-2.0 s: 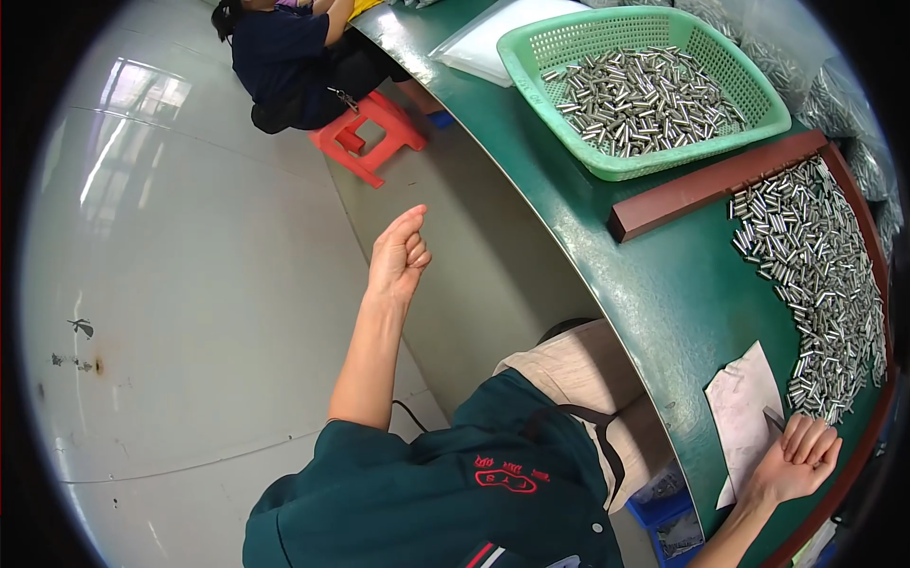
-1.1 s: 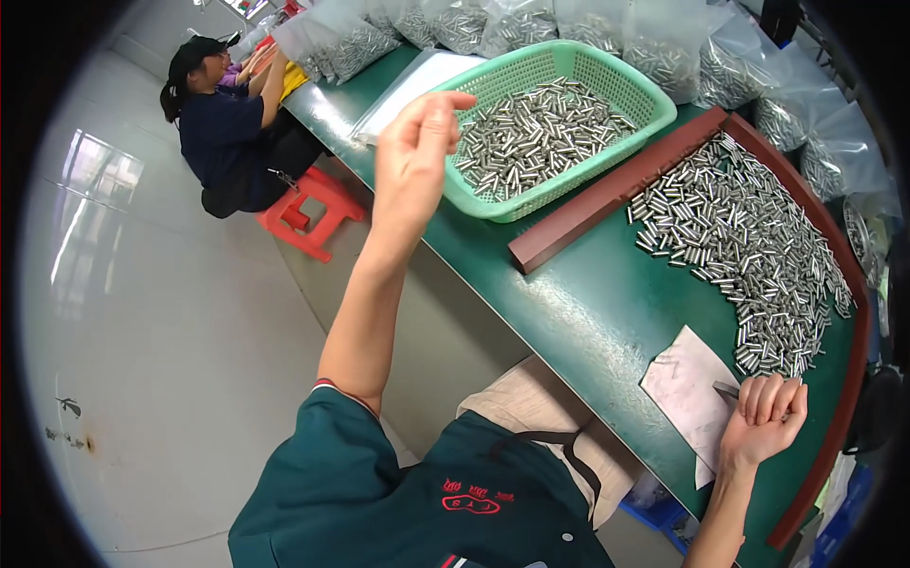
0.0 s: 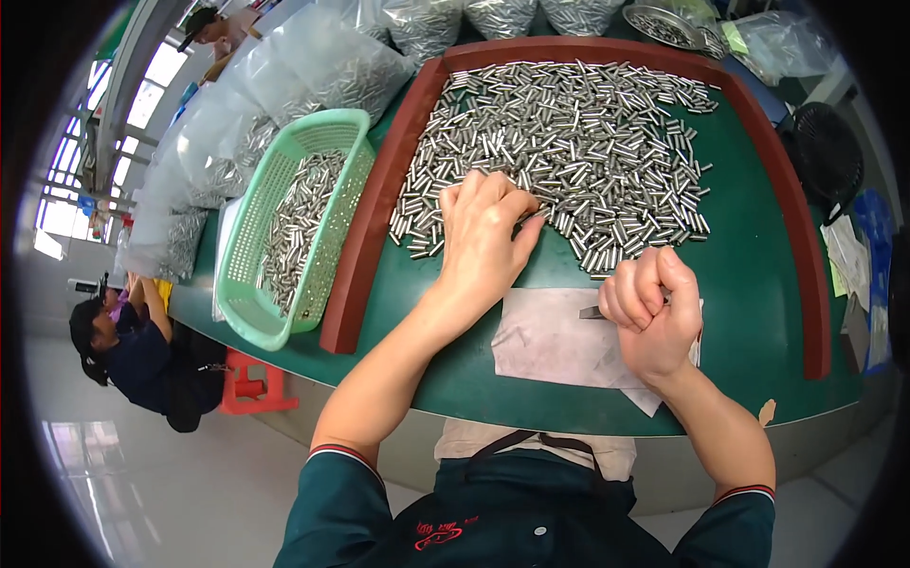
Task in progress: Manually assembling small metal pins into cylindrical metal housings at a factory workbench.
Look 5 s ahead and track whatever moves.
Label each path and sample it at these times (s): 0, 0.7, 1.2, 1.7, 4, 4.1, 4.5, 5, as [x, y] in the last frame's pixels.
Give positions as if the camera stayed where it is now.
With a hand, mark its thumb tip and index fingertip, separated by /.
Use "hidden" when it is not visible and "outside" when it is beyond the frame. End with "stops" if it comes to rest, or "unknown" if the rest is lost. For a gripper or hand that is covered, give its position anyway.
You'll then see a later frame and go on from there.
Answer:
flat metal blade tool: [591, 312] [611, 304] [612, 306] [610, 303] stops
small metal cylinder: [542, 212] [578, 311] [575, 311] hidden hidden hidden hidden hidden
left hand: [531, 220]/[528, 211] [560, 316]/[562, 310] [558, 313]/[560, 308] unknown

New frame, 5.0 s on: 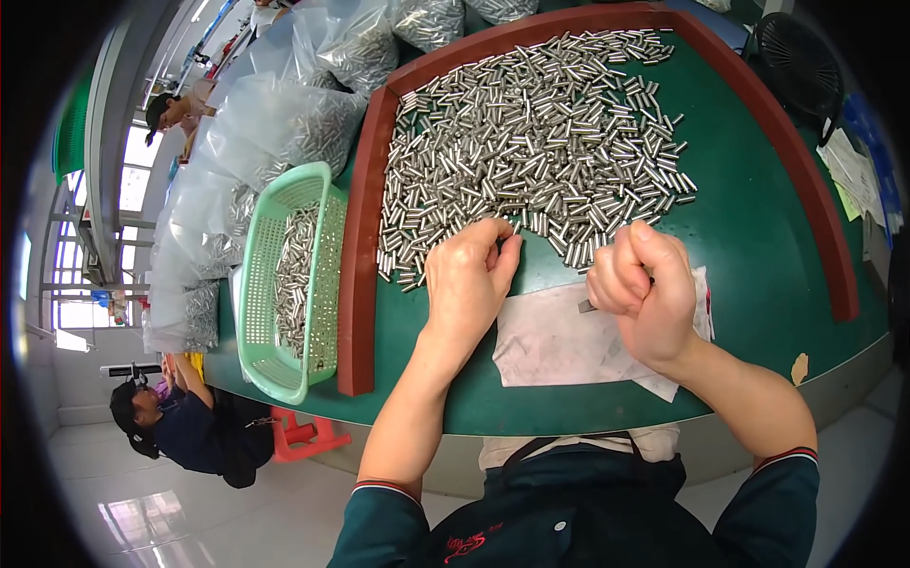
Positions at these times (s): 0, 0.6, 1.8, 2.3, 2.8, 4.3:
small metal cylinder: [515, 230] [565, 312] [567, 312] [567, 313] [568, 312] hidden
left hand: [509, 243]/[500, 242] [545, 321]/[544, 315] [546, 323]/[542, 324] [546, 323]/[542, 324] [546, 323]/[542, 323] [507, 239]/[500, 227]

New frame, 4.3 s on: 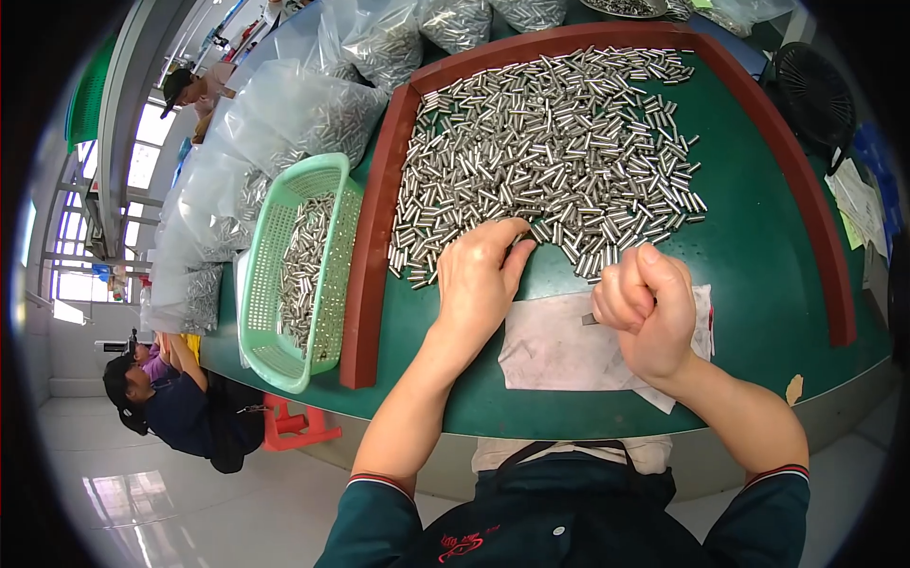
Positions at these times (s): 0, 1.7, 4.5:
small metal cylinder: [523, 236] [573, 323] hidden
left hand: [521, 246]/[515, 234] [554, 329]/[549, 327] [516, 260]/[499, 252]

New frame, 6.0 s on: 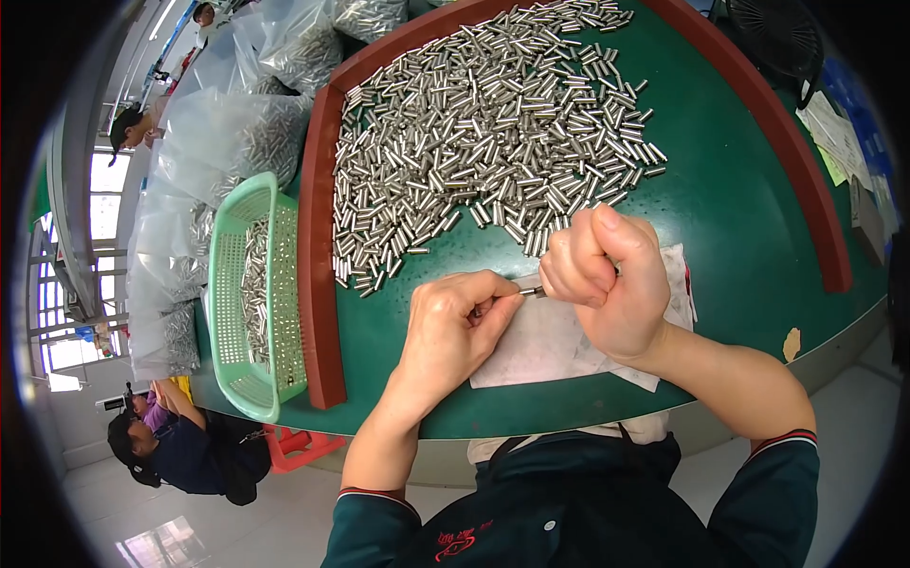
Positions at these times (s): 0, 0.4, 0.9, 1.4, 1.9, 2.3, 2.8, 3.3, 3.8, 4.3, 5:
small metal cylinder: [528, 291] [528, 292] [530, 292] [516, 279] [435, 240] [431, 236] hidden hidden hidden hidden hidden
left hand: [511, 302]/[502, 299] [510, 301]/[503, 301] [512, 303]/[502, 306] [498, 289]/[489, 291] [419, 242]/[438, 229] [419, 242]/[440, 230] [462, 232]/[448, 219] [517, 312]/[522, 302] [511, 314]/[504, 309] [508, 311]/[502, 311] [508, 305]/[500, 306]

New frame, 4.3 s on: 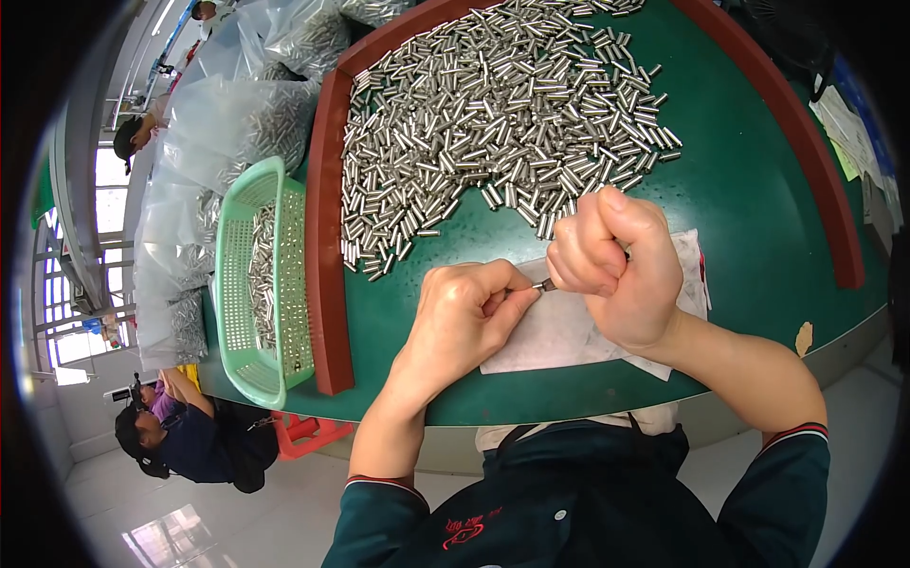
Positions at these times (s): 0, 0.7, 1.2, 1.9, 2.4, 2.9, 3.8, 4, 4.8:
small metal cylinder: [537, 287] [536, 282] [467, 231] hidden hidden hidden hidden hidden hidden
small metal cylinder: hidden hidden hidden hidden [533, 276] [535, 276] [537, 276] [537, 278] [462, 243]
left hand: [519, 295]/[512, 295] [519, 289]/[511, 290] [450, 229]/[473, 217] [497, 211]/[473, 206] [512, 287]/[509, 282] unknown
right hand: [604, 182]/[621, 265] [581, 205]/[606, 268] [601, 189]/[620, 262] stops

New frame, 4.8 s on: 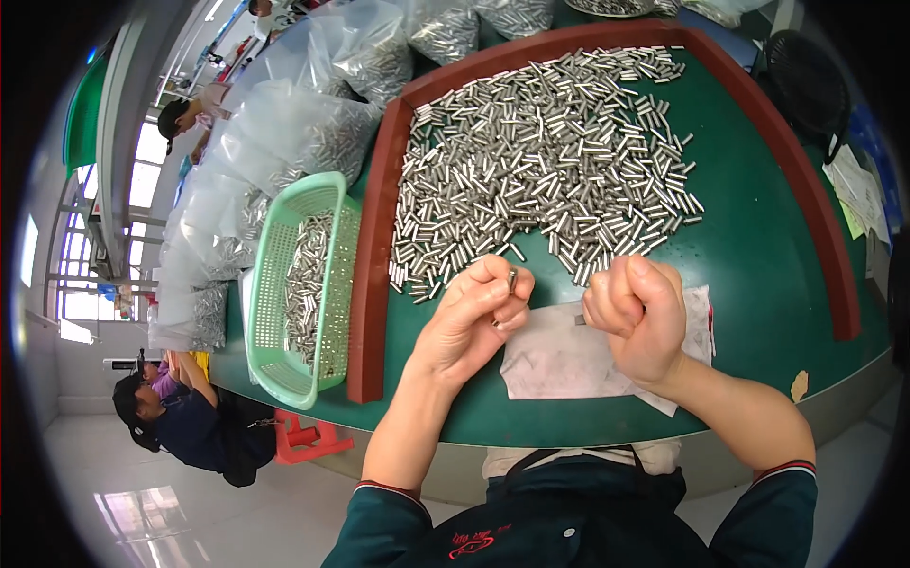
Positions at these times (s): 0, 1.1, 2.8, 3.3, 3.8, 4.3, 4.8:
small metal cylinder: [512, 280] [497, 257] hidden hidden hidden hidden hidden
small metal cylinder: hidden hidden [568, 320] [570, 319] [569, 319] [570, 319] [502, 278]
left hand: [499, 282]/[502, 281] [484, 259]/[512, 245] [554, 326]/[546, 321] [556, 328]/[548, 323] [555, 329]/[546, 325] [556, 328]/[546, 325] [489, 277]/[495, 285]

